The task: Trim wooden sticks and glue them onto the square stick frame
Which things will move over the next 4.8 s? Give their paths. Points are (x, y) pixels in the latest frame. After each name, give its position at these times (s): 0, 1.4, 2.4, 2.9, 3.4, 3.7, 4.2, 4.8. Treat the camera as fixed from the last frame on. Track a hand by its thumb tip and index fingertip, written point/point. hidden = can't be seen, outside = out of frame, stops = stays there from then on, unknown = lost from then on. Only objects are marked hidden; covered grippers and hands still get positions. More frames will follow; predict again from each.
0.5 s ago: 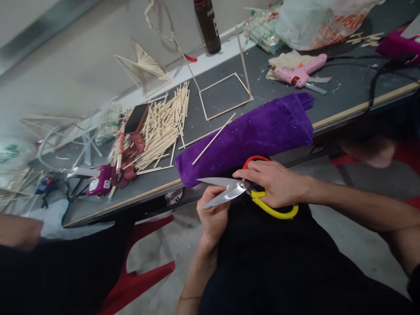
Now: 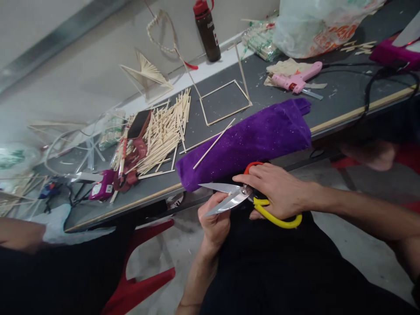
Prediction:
thin wooden stick: hidden (231, 193) (232, 200) (232, 197) (228, 196) (228, 200) (227, 198) (229, 201)
left hand: (229, 200)/(232, 199) (233, 198)/(231, 199) (236, 204)/(236, 213) (234, 202)/(237, 208) (229, 203)/(232, 207) (232, 205)/(233, 209) (229, 205)/(230, 206) (230, 204)/(234, 217)
right hand: (251, 221)/(234, 180) (255, 200)/(236, 183) (252, 213)/(234, 189) (260, 202)/(237, 187) (248, 211)/(244, 178) (249, 216)/(247, 186) (249, 222)/(247, 189) (252, 228)/(248, 193)

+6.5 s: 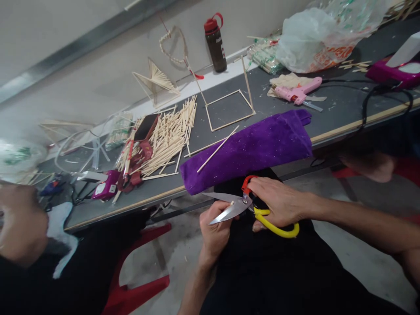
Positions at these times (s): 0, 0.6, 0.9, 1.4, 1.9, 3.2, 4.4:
left hand: (233, 208)/(235, 214) (234, 206)/(235, 210) (233, 205)/(235, 207) (230, 205)/(233, 205) (233, 205)/(236, 214) (232, 206)/(233, 209) (234, 208)/(237, 219)
right hand: (254, 231)/(251, 199) (259, 210)/(252, 198) (258, 211)/(252, 197) (249, 223)/(251, 195) (253, 225)/(251, 195) (253, 210)/(250, 197) (253, 230)/(251, 201)

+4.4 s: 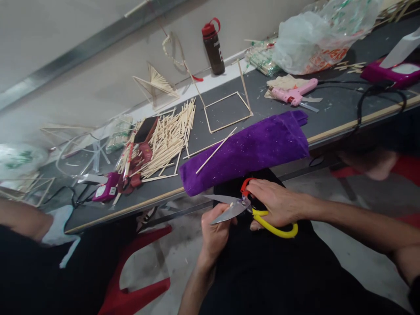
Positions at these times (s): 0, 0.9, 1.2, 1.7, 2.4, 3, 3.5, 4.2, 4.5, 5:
thin wooden stick: (231, 206) (233, 205) (232, 204) (235, 206) (236, 208) (234, 211) (228, 206) (233, 215) (234, 213) (234, 211)
left hand: (232, 209)/(236, 220) (232, 211)/(237, 218) (232, 210)/(236, 216) (235, 212)/(240, 218) (235, 214)/(239, 221) (233, 217)/(239, 223) (229, 214)/(230, 214) (230, 221)/(236, 224) (233, 218)/(238, 224) (231, 217)/(238, 225)
right hand: (251, 231)/(250, 201) (259, 213)/(253, 202) (255, 210)/(251, 198) (257, 215)/(253, 204) (259, 216)/(256, 208) (259, 217)/(256, 211) (249, 220)/(248, 202) (253, 234)/(250, 206) (252, 231)/(251, 206) (256, 216)/(253, 207)

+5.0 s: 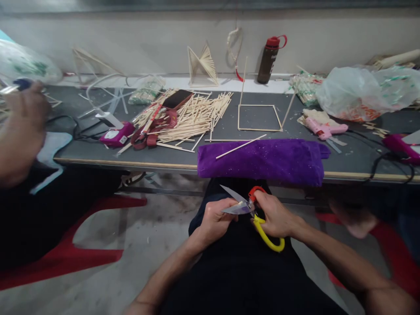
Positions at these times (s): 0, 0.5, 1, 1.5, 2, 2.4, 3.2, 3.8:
scissors with red and yellow handles: (253, 212) (253, 211) (251, 207) (250, 207) (251, 211) (252, 213) (247, 222) (245, 220)
thin wooden stick: (240, 205) (240, 203) (239, 199) (239, 200) (241, 202) (241, 204) (221, 191) (222, 154)
left hand: (236, 208)/(239, 218) (236, 207)/(240, 215) (236, 204)/(237, 204) (237, 203)/(240, 207) (243, 203)/(238, 218) (242, 208)/(238, 221) (223, 193)/(225, 195) (227, 157)/(227, 162)
right hand: (254, 219)/(255, 209) (255, 217)/(255, 207) (253, 215)/(254, 204) (246, 226)/(254, 204) (248, 228)/(254, 207) (254, 218)/(253, 208) (251, 222)/(251, 216) (250, 221)/(251, 216)

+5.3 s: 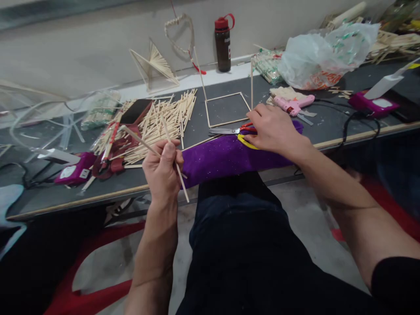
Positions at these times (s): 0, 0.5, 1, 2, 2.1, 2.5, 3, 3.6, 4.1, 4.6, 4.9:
thin wooden stick: (147, 146) (137, 155) (141, 174) (171, 187) (173, 185) (192, 175) (160, 88) (186, 113) (183, 107) (187, 108) (186, 106)
thin wooden stick: (176, 163) (174, 161) (176, 180) (193, 194) (195, 197) (207, 172) (182, 86) (193, 107) (190, 106) stops
left hand: (170, 141)/(177, 143) (169, 146)/(174, 145) (171, 162)/(176, 159) (190, 178)/(197, 176) (194, 177)/(202, 177) (203, 175)/(211, 186) (185, 97)/(196, 104) (191, 116)/(198, 116) (192, 118)/(195, 116) (196, 120)/(198, 120) (199, 123)/(198, 121)

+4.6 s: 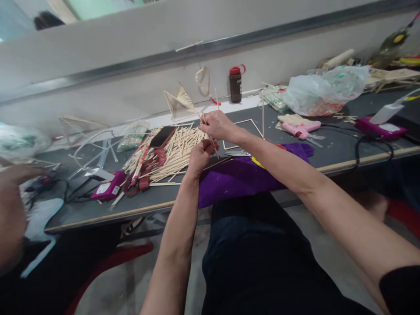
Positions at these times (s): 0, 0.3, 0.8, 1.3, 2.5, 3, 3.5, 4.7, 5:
left hand: (217, 144)/(217, 144) (219, 147)/(217, 145) (219, 148)/(217, 147) (219, 149)/(218, 148) (217, 153)/(218, 151) (217, 152)/(217, 150) (218, 153)/(218, 151) stops
right hand: (202, 125)/(205, 130) (203, 125)/(204, 129) (203, 127)/(203, 129) (207, 129)/(208, 133) (207, 131)/(210, 136) (206, 129)/(209, 135) (206, 130)/(209, 136) (206, 133)/(209, 140) (206, 133)/(209, 140)

